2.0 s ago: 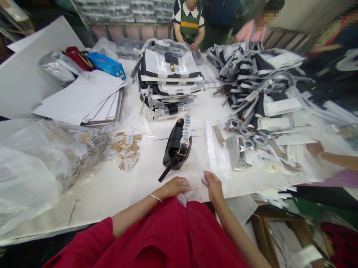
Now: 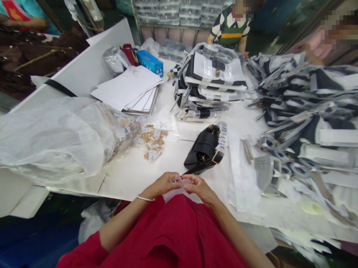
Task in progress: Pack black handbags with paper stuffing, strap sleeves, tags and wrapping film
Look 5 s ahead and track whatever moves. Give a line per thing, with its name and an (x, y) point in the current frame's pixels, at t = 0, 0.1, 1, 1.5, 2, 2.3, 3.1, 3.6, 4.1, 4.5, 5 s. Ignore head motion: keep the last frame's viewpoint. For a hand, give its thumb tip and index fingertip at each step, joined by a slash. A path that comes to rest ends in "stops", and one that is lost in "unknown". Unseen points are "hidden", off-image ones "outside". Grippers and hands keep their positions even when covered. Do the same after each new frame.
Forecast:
clear plastic strap sleeve: (177, 186) (176, 186) (163, 177) (155, 180) (154, 182) (153, 182) (151, 183) (153, 183) (156, 182) (165, 188) (183, 182)
left hand: (182, 186)/(180, 186) (180, 186)/(178, 186) (171, 173)/(167, 175) (163, 180)/(161, 178) (163, 181)/(162, 177) (162, 179)/(161, 178) (159, 182)/(157, 182) (161, 180)/(159, 182) (164, 180)/(164, 179) (177, 177)/(175, 181) (191, 170)/(187, 173)
right hand: (184, 186)/(183, 178) (184, 187)/(182, 179) (181, 176)/(182, 177) (182, 168)/(184, 168) (181, 170)/(182, 170) (181, 170)/(183, 170) (182, 169)/(183, 169) (182, 170)/(183, 169) (178, 172)/(180, 173) (179, 177)/(180, 178) (193, 185)/(192, 182)

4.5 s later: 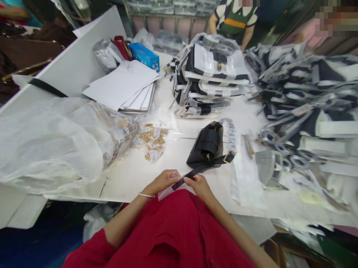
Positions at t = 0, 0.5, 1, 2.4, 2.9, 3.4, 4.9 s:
clear plastic strap sleeve: (169, 189) (188, 182) (191, 179) (185, 181) (184, 185) (191, 185) (187, 190)
left hand: (182, 178)/(179, 182) (195, 170)/(192, 173) (202, 166)/(197, 168) (196, 170)/(191, 172) (191, 179)/(187, 177) (190, 183)/(195, 178) (199, 179)/(196, 183)
right hand: (184, 178)/(185, 178) (198, 184)/(197, 181) (203, 171)/(201, 175) (199, 171)/(199, 172) (197, 175)/(197, 176) (195, 175)/(199, 177) (200, 173)/(201, 177)

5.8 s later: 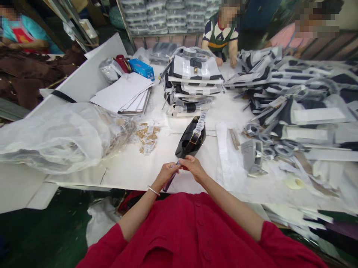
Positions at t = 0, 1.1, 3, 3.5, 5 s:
clear plastic strap sleeve: (171, 177) (177, 177) (177, 178) (178, 171) (173, 178)
right hand: (180, 159)/(183, 161) (282, 168)/(280, 172) unknown

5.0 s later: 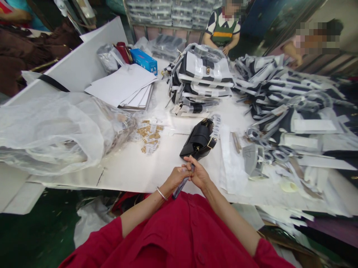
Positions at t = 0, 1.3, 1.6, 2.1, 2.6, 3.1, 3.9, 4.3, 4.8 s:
clear plastic strap sleeve: (182, 182) (179, 176) (177, 179) (178, 180) (182, 168) (186, 168) hidden hidden hidden
left hand: (192, 173)/(190, 177) (187, 169)/(184, 175) (187, 170)/(187, 174) (188, 169)/(186, 175) (182, 163)/(184, 161) (210, 141)/(210, 142) (207, 145)/(206, 138) (207, 145)/(207, 138) (207, 141)/(206, 139)
right hand: (191, 156)/(186, 159) (191, 163)/(189, 167) (187, 164)/(188, 170) (188, 164)/(185, 165) (201, 160)/(201, 161) (214, 139)/(212, 135) (213, 140)/(213, 137) (214, 137)/(212, 140) (214, 138)/(211, 140)

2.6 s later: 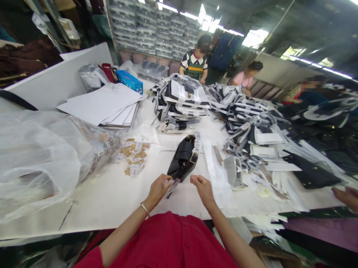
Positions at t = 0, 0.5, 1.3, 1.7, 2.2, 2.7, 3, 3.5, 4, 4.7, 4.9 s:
left hand: (172, 183)/(173, 180) (197, 158)/(197, 158) (195, 162)/(193, 155) (195, 162)/(194, 154) (195, 158)/(193, 156) (194, 157)/(195, 154) (195, 159)/(196, 154) (190, 153)/(189, 153) (188, 153)/(189, 153) (187, 166)/(186, 157) (186, 162)/(185, 155)
right hand: (190, 177)/(190, 178) (201, 156)/(198, 152) (200, 156)/(200, 153) (201, 153)/(199, 156) (200, 154)/(198, 157) (201, 153)/(199, 156) (199, 157)/(196, 160) (191, 160)/(192, 154) (191, 158)/(191, 153) (194, 157)/(193, 160) (191, 163)/(189, 166)

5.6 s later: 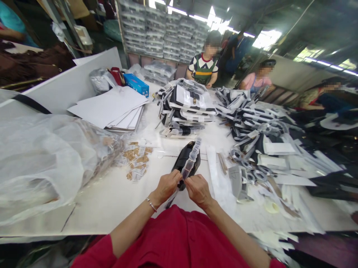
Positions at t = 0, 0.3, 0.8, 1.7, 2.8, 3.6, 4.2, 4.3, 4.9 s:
left hand: (176, 179)/(180, 181) (175, 182)/(179, 183) (177, 183)/(182, 182) (177, 181)/(177, 183) (181, 182)/(179, 184) (185, 180)/(186, 180) (184, 184)/(188, 180) (182, 181)/(185, 176) (178, 174)/(179, 163)
right hand: (187, 181)/(188, 187) (186, 184)/(186, 188) (189, 166)/(189, 168) (189, 168)/(188, 169) (189, 168)/(188, 170) (194, 156)/(191, 158) (201, 138)/(199, 143) (200, 137)/(199, 143) (188, 154)/(200, 154)

